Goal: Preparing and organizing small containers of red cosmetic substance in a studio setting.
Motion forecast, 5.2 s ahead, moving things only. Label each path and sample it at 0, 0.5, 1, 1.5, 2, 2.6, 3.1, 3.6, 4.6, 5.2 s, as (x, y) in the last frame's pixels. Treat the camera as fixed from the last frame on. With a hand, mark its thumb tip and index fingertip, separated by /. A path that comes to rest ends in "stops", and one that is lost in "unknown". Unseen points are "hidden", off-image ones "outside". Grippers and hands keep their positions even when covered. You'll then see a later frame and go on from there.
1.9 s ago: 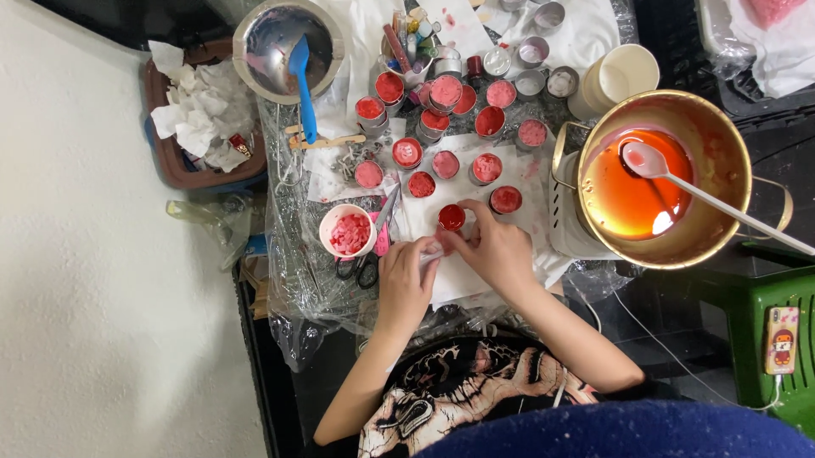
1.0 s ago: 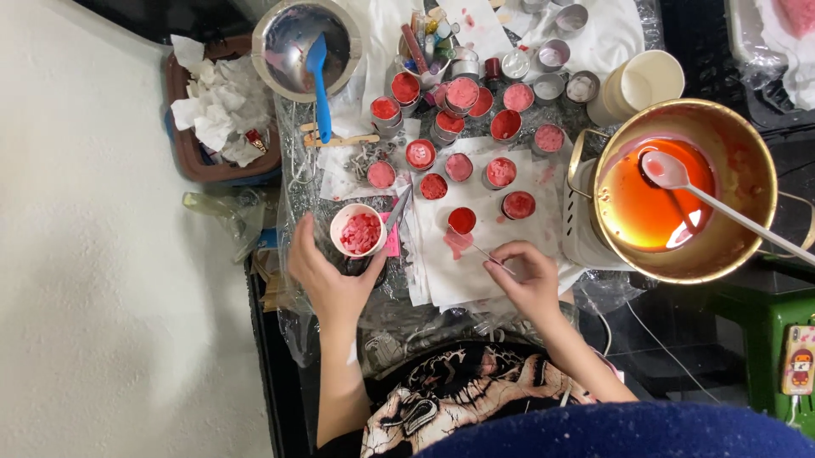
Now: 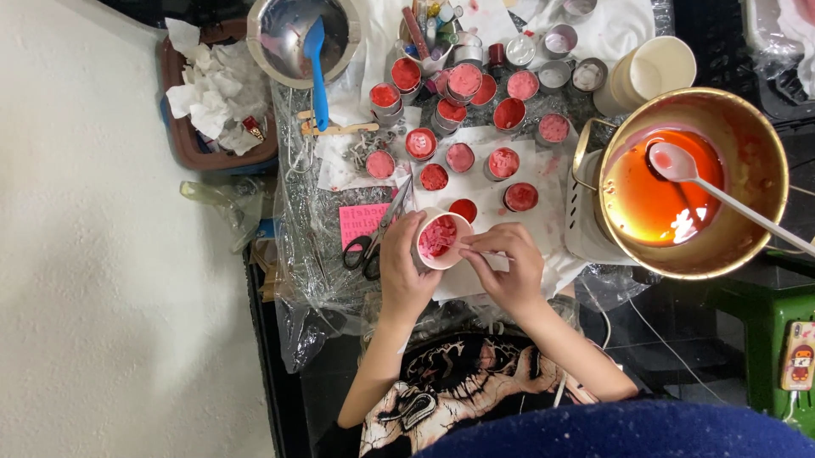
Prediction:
white paper cup of red and pink wax pieces: (443, 240) (442, 241) (446, 242) (445, 242) (449, 244) (452, 245) (447, 245) (449, 263) (449, 264) (417, 255)
pink tweezers: (484, 251) (479, 257) (474, 255) (475, 255) (479, 257) (481, 258) (517, 242) (512, 215) (484, 214) (479, 214)
left hand: (449, 251)/(415, 220) (452, 254)/(416, 222) (451, 253)/(420, 223) (453, 255)/(419, 222) (459, 255)/(424, 224) (458, 255)/(427, 224) (463, 257)/(416, 223) (464, 275)/(420, 245) (464, 279)/(421, 246) (440, 265)/(383, 241)
right hand: (461, 249)/(477, 242) (457, 252)/(469, 247) (455, 254)/(466, 249) (458, 251)/(472, 250) (459, 248)/(473, 246) (462, 250)/(474, 247) (500, 235)/(522, 235) (499, 208)/(512, 207) (474, 214)/(479, 210) (469, 217)/(473, 210)

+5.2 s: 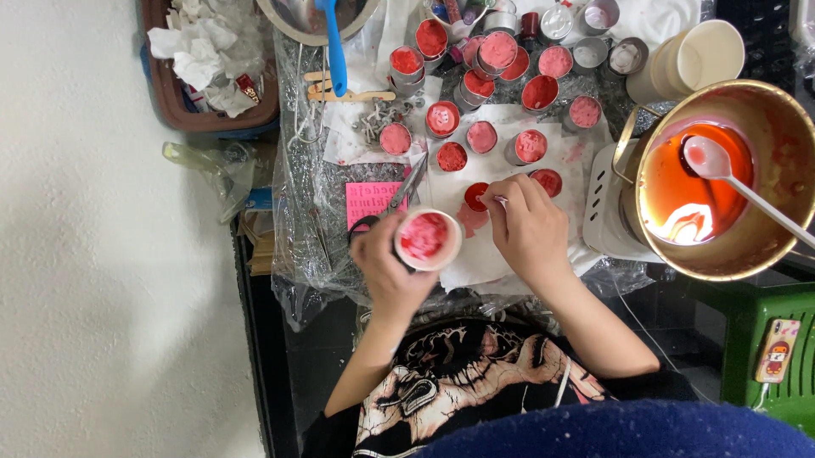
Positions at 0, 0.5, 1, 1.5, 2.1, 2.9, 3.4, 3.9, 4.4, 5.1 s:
white paper cup of red and pink wax pieces: (427, 238) (344, 184) stops
pink tweezers: (499, 198) (500, 198) (499, 197) (501, 197) (502, 195) (509, 196) (547, 226) (552, 257) (556, 274) (567, 279)
small metal tin of mottled red wax: (546, 182) (546, 182) (546, 182) (546, 182) (546, 182) (546, 182) (546, 182) (546, 182) (550, 185) (544, 238)
left hand: (448, 248)/(393, 221) (378, 197)/(303, 172) (455, 236)/(461, 210) (467, 231)/(475, 200) (465, 228)/(474, 196) (464, 224)/(470, 193) (507, 285)/(518, 263) (493, 242)/(493, 233) (542, 205)/(555, 156) (536, 260)/(565, 207)
right hand: (488, 201)/(494, 194) (490, 200)/(497, 194) (487, 199)/(497, 192) (488, 198)/(497, 191) (489, 199)/(498, 191) (492, 197)/(502, 189) (533, 224)/(549, 217) (537, 257)/(550, 245) (541, 272)/(551, 265) (554, 275)/(563, 269)

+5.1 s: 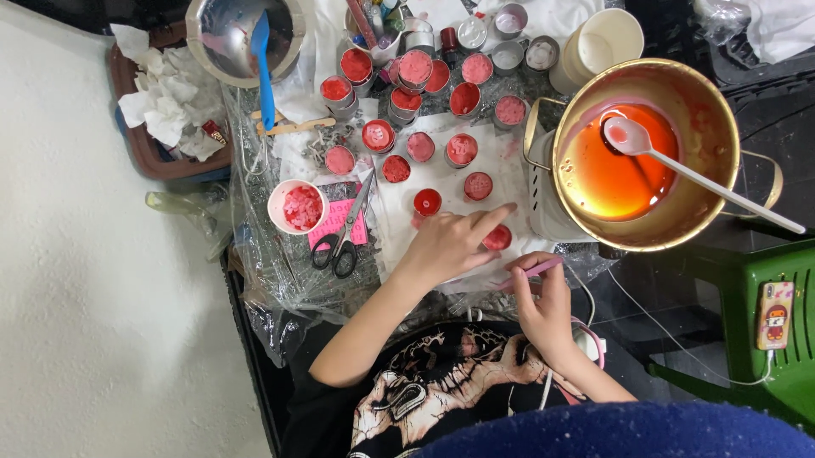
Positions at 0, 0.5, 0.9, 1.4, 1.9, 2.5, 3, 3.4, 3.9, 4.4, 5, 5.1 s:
white paper cup of red and pink wax pieces: (298, 206) (298, 206) (297, 208) (320, 223) (380, 244) (388, 251) (389, 249) (382, 243) (304, 218) stops
pink tweezers: (530, 272) (544, 277) (506, 252) (487, 250) (447, 260) (429, 250) (446, 266) (452, 268) (470, 248) (476, 249) (480, 249) (483, 246)
left hand: (496, 258)/(509, 203) (440, 250)/(421, 215) (332, 229)/(256, 205) (339, 240)/(275, 216) (392, 269)/(345, 235) (401, 274)/(357, 245) (399, 272)/(354, 245) (396, 271)/(348, 236) (337, 234)/(270, 212) (404, 246)/(375, 213) (437, 230)/(429, 220) (436, 231)/(429, 220)
right hand: (517, 270)/(525, 264) (526, 273)/(541, 267) (492, 254)/(500, 245) (475, 254)/(484, 244) (439, 262)/(445, 259) (412, 256)/(415, 241) (430, 264)/(430, 260) (444, 265)/(443, 270) (463, 246)/(468, 252) (471, 245)/(473, 249) (471, 246)/(475, 251) (477, 245)/(483, 245)

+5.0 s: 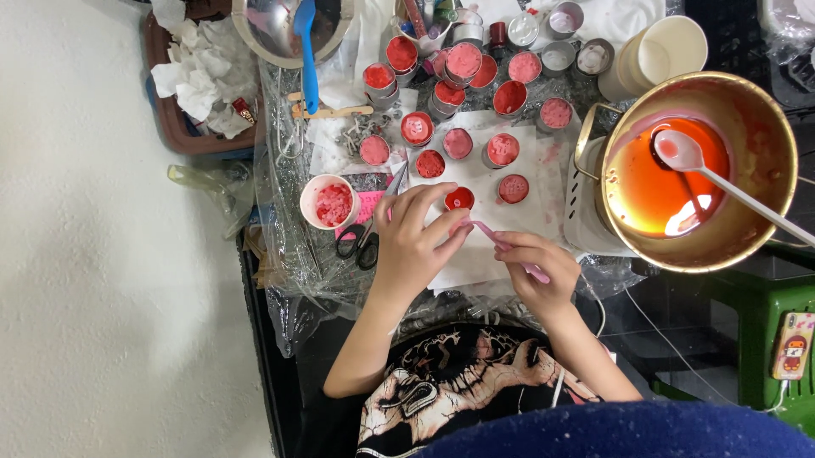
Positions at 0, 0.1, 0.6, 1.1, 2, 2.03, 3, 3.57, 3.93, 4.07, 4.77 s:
pink tweezers: (509, 251) (513, 247) (524, 232) (506, 234) (500, 212) (502, 212) (495, 211) (499, 210) (489, 216) stops
left hand: (467, 227)/(462, 215) (467, 227)/(461, 216) (462, 221)/(460, 208) (459, 220)/(452, 212) (445, 227)/(434, 211) (445, 229)/(434, 213) (446, 239)/(435, 224) stops
right hand: (500, 247)/(505, 252) (505, 246)/(513, 246) (514, 232)/(542, 223) (491, 232)/(522, 225) (489, 212)/(510, 205) (487, 211)/(508, 204) (483, 210)/(503, 199) (484, 211)/(505, 200) (474, 216)/(489, 210) stops

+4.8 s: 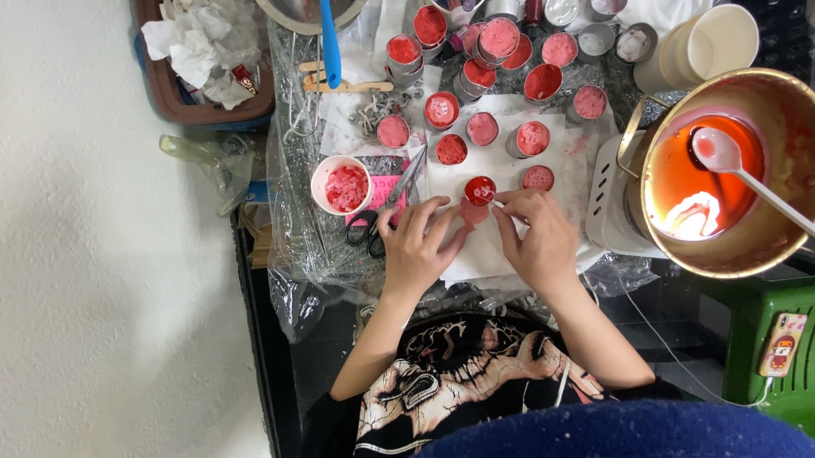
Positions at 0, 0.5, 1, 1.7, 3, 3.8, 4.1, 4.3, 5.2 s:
pink tweezers: (513, 211) (514, 209) (514, 206) (513, 203) (522, 207) (510, 206) (513, 210) (511, 208) (572, 262)
left hand: (463, 227)/(454, 209) (462, 227)/(454, 210) (463, 228)/(454, 210) (463, 228)/(454, 213) (463, 229)/(454, 213) (463, 229)/(455, 212) (463, 229)/(455, 213) (464, 229)/(454, 213) (485, 216)/(468, 173)
right hand: (494, 207)/(513, 202) (496, 204)/(511, 200) (498, 202)/(512, 195) (495, 201)/(509, 195) (502, 203)/(516, 197) (496, 204)/(508, 198) (498, 207)/(511, 201) (497, 205)/(509, 199) (562, 257)/(592, 262)

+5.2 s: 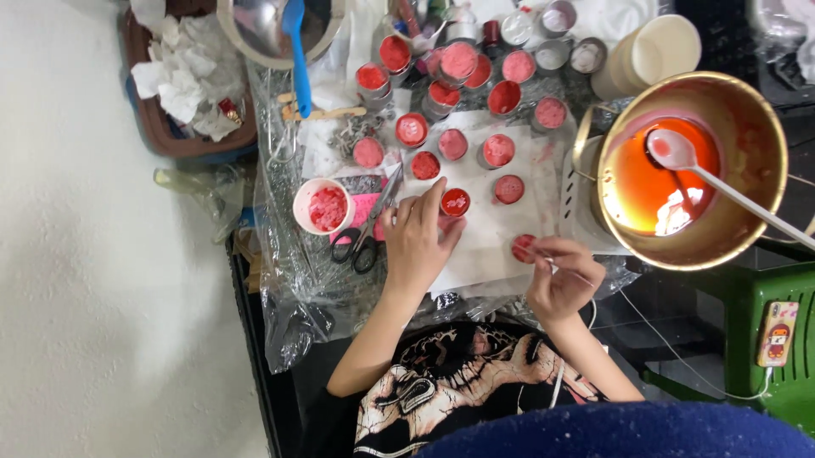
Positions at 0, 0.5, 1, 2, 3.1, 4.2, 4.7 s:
pink tweezers: (548, 260) (565, 259) (560, 254) (561, 254) (536, 250) (482, 241) (481, 241)
small metal tin of glossy dark red wax: (455, 202) (461, 195) (465, 179) (476, 175) stops
small metal tin of mottled red wax: (523, 248) (523, 248) (523, 248) (523, 248) (523, 245) (519, 195) (519, 195)
small metal tin of pink wax: (452, 144) (452, 144) (452, 144) (468, 138) (435, 219) (471, 145) (471, 145)
left hand: (462, 222)/(440, 182) (464, 213)/(444, 176) (466, 195)/(446, 159) (473, 154)/(460, 124) (443, 233)/(435, 192) (468, 164)/(466, 124) (471, 110)/(448, 57)
right hand: (538, 256)/(566, 258) (550, 253)/(575, 255) (548, 251)/(571, 252) (547, 251)/(569, 249) (513, 254)/(539, 250) (477, 243)/(496, 244) (476, 247)/(494, 244)

